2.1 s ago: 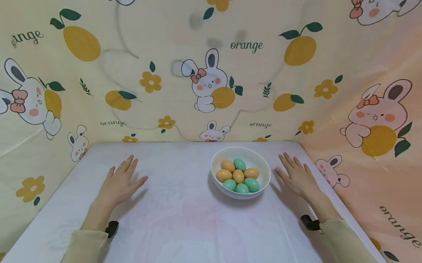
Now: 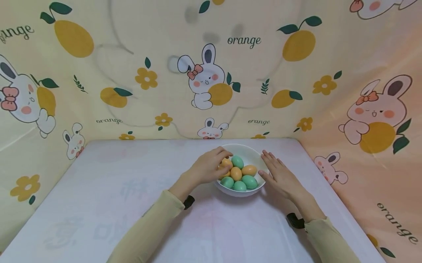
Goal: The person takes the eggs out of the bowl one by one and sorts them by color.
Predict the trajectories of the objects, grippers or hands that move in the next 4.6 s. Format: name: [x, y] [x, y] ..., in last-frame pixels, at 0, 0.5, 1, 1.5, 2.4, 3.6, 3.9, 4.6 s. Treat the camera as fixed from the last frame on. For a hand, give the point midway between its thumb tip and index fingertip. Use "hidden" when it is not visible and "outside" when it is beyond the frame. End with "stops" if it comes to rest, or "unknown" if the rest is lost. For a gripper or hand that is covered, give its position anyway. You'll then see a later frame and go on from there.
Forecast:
orange egg: [236, 174] [237, 174] [237, 175] [235, 175] [238, 169] [221, 155] [208, 153] [173, 158]
left hand: [235, 162] [243, 169] [242, 173] [242, 174] [245, 171] [226, 157] [215, 154] [180, 159]

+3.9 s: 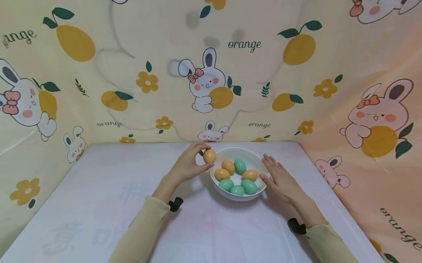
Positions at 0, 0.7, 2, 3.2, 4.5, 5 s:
orange egg: [209, 156] [173, 161] [138, 167] stops
left hand: [216, 157] [180, 162] [144, 168] [154, 159] [228, 158] [248, 169]

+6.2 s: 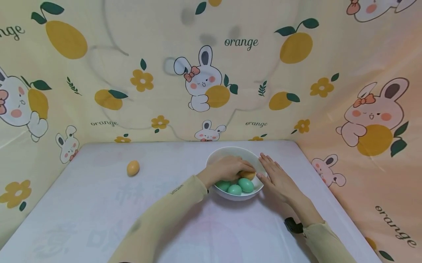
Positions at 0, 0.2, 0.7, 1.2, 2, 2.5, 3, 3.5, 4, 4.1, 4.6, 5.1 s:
orange egg: [247, 175] [246, 174] [246, 171] [245, 170] [231, 163] [213, 154] [195, 154] [173, 156] [158, 161] [155, 162] [148, 167] [145, 168]
left hand: [252, 174] [251, 174] [251, 172] [250, 171] [236, 164] [217, 156] [199, 155] [178, 157] [162, 162] [159, 162] [153, 166] [151, 168]

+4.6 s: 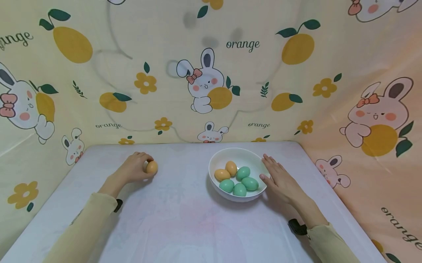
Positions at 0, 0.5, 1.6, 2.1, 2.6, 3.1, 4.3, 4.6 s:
left hand: [157, 168] [154, 169] [155, 168] [168, 161] [190, 159] [215, 160] [239, 165] [238, 170]

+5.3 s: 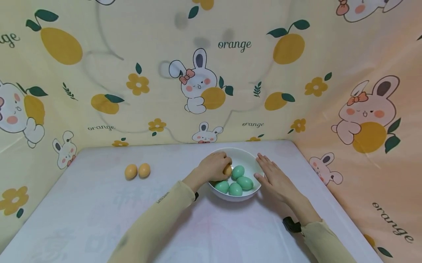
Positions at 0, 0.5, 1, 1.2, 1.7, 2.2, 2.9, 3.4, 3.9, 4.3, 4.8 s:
orange egg: [227, 170] [228, 168] [229, 164] [229, 162] [225, 157] [210, 153] [178, 156] [163, 164] [157, 168] stops
left hand: [233, 170] [235, 169] [236, 165] [236, 164] [230, 159] [215, 154] [183, 157] [168, 164] [163, 168] stops

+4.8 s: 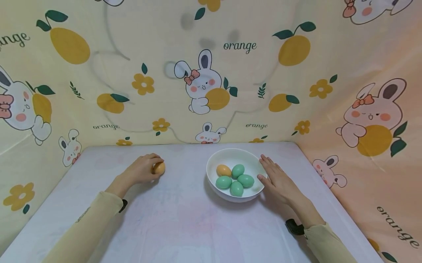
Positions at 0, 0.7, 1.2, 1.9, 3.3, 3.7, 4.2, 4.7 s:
left hand: [166, 168] [169, 163] [183, 160] [211, 162] [236, 173] stops

